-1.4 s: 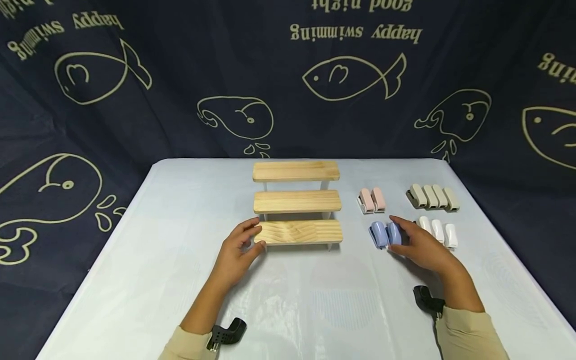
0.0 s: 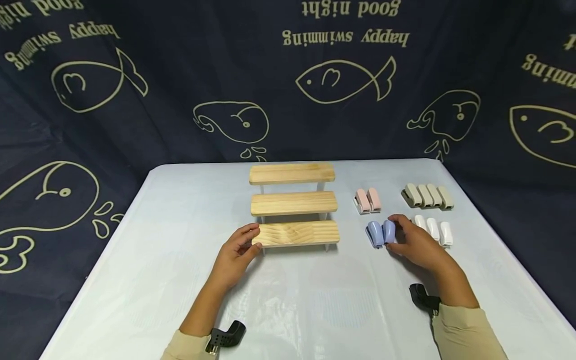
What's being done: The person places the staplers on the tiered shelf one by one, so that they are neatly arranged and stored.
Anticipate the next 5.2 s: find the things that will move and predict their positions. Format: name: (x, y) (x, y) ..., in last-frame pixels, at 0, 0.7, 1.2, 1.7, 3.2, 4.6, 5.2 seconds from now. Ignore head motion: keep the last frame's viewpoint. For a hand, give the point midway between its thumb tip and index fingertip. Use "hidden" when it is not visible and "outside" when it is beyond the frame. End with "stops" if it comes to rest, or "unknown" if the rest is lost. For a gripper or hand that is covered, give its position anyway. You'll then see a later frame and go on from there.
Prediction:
light blue mini stapler: (389, 232) (389, 227) (387, 222) (376, 217) (309, 174) (258, 166) (258, 168)
right hand: (390, 233) (392, 227) (389, 222) (377, 216) (309, 173) (258, 163) (257, 166)

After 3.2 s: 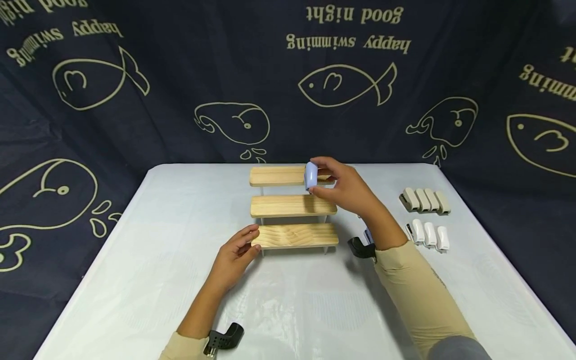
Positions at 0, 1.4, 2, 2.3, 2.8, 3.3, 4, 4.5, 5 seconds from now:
light blue mini stapler: (311, 176) (260, 167) stops
right hand: (310, 176) (259, 165) (259, 167) (260, 166) (281, 175) (333, 190) (370, 224) (372, 235) (374, 238)

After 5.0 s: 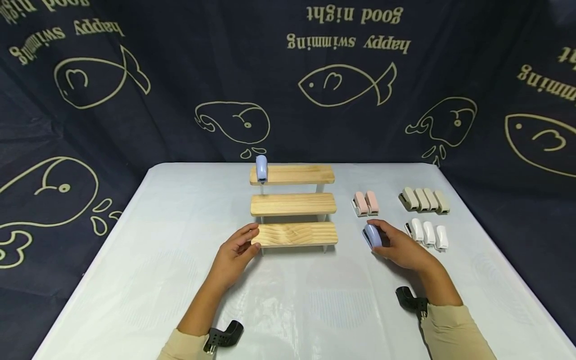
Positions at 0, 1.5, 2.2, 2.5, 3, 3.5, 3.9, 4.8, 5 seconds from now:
light blue mini stapler: (373, 237) (370, 236) (369, 234) (369, 233) (367, 228) (362, 228) (360, 228) (357, 222) (354, 218)
right hand: (373, 236) (372, 237) (371, 235) (371, 233) (369, 229) (363, 229) (360, 228) (358, 224) (356, 219)

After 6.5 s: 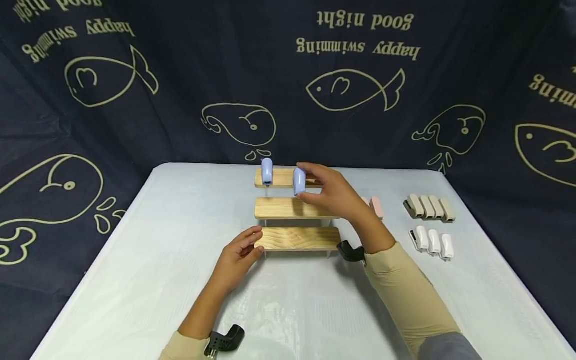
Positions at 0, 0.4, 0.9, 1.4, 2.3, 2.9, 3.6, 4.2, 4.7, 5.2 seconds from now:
light blue mini stapler: (300, 181) (288, 174) (280, 172) stops
right hand: (298, 181) (286, 171) (279, 169) (280, 169) (281, 170) (317, 183) (423, 212) (453, 240) (449, 246) (446, 248)

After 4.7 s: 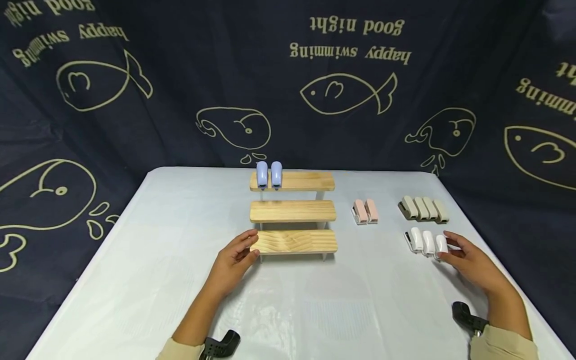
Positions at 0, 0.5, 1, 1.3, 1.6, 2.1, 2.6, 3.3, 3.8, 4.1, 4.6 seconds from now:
white mini stapler: (441, 246) (440, 248) (440, 249) (440, 248) (441, 248) (443, 246) (449, 240) (433, 234) (417, 235) (407, 238) (390, 239)
right hand: (443, 246) (440, 248) (441, 250) (442, 250) (442, 250) (445, 247) (449, 241) (433, 234) (416, 235) (406, 236) (391, 237)

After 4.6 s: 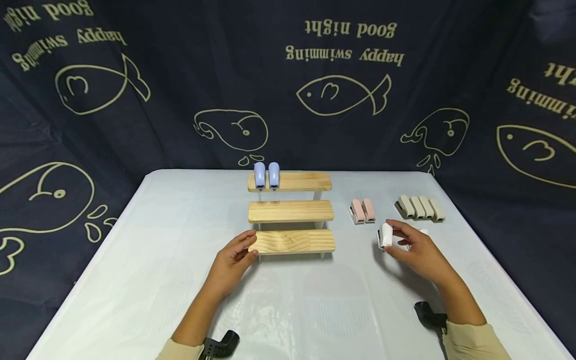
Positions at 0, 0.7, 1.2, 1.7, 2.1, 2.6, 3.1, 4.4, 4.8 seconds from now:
white mini stapler: (385, 236) (363, 213) (329, 195) (304, 181) (291, 173) (287, 174) stops
right hand: (388, 236) (364, 213) (330, 195) (302, 180) (291, 173) (287, 172) (286, 172) (304, 180) (343, 192)

